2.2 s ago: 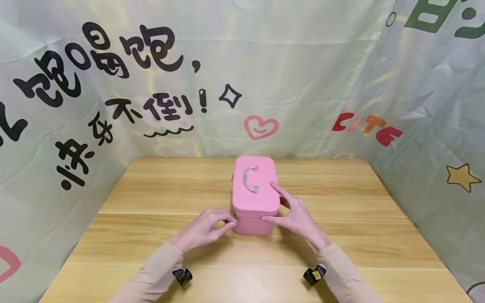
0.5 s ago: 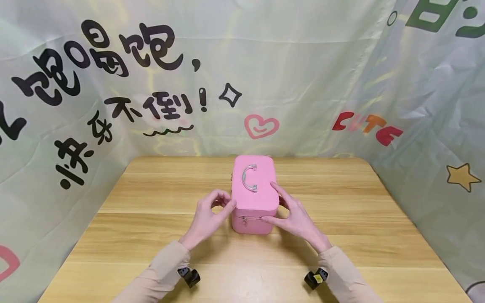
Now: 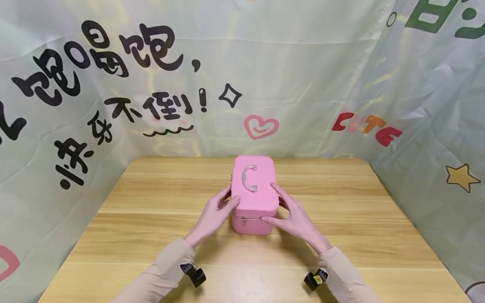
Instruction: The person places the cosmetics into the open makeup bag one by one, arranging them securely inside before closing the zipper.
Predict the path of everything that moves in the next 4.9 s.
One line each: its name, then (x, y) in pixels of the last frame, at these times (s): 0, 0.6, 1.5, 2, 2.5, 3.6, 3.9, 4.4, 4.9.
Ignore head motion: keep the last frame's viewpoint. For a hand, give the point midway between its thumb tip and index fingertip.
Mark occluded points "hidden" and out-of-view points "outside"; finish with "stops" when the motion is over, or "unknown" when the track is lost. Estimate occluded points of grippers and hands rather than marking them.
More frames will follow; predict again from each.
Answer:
right hand: (270, 202) (277, 218) (247, 233) (249, 231) (253, 232) (265, 231) (270, 230) (280, 230) (280, 232)

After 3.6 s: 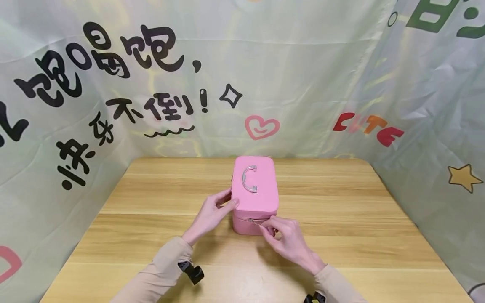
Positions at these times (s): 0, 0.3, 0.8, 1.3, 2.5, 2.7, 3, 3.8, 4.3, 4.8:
right hand: (266, 232) (270, 231) (281, 231) (281, 232) (274, 228) (277, 229) (281, 229) (284, 226) (284, 222) (286, 218)

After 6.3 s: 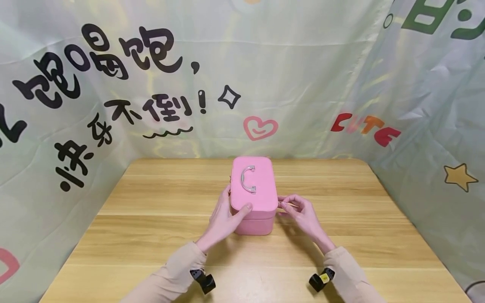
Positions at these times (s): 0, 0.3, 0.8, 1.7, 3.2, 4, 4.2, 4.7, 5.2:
left hand: (244, 194) (242, 192) (240, 188) (241, 185) (240, 194) (232, 188) (228, 186) stops
right hand: (287, 206) (286, 207) (283, 210) (289, 198) (293, 198) (299, 201) (297, 204) (295, 208) (295, 208)

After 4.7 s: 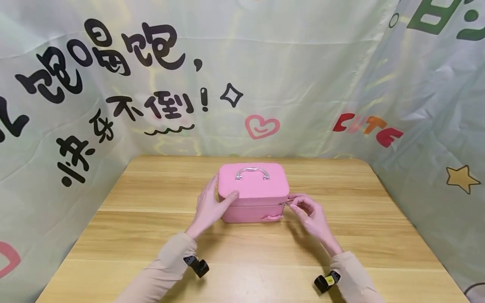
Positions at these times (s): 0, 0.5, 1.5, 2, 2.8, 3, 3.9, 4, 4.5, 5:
left hand: (231, 182) (230, 182) (230, 178) (230, 178) (233, 178) (233, 178) (233, 177) (233, 176) (236, 174) (236, 172)
right hand: (296, 207) (296, 207) (298, 208) (299, 208) (296, 207) (297, 207) (301, 203) (301, 201) (300, 194) (301, 191)

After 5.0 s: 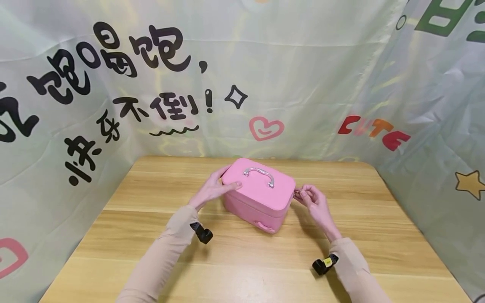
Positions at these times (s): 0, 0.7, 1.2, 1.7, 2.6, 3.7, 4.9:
left hand: (240, 174) (242, 188) (239, 180) (242, 177) (239, 175) (238, 176) (234, 175)
right hand: (304, 194) (305, 199) (297, 212) (290, 218) (291, 215) (287, 197) (287, 202)

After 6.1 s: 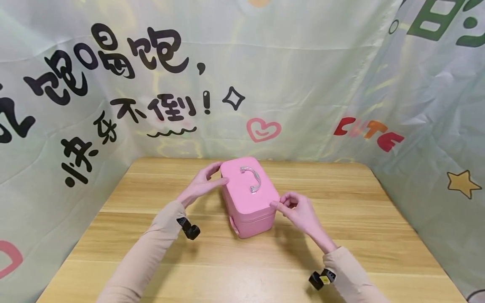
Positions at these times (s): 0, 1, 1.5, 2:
left hand: (230, 171) (228, 180) (226, 184) (227, 189)
right hand: (280, 206) (287, 194) (286, 195) (291, 189)

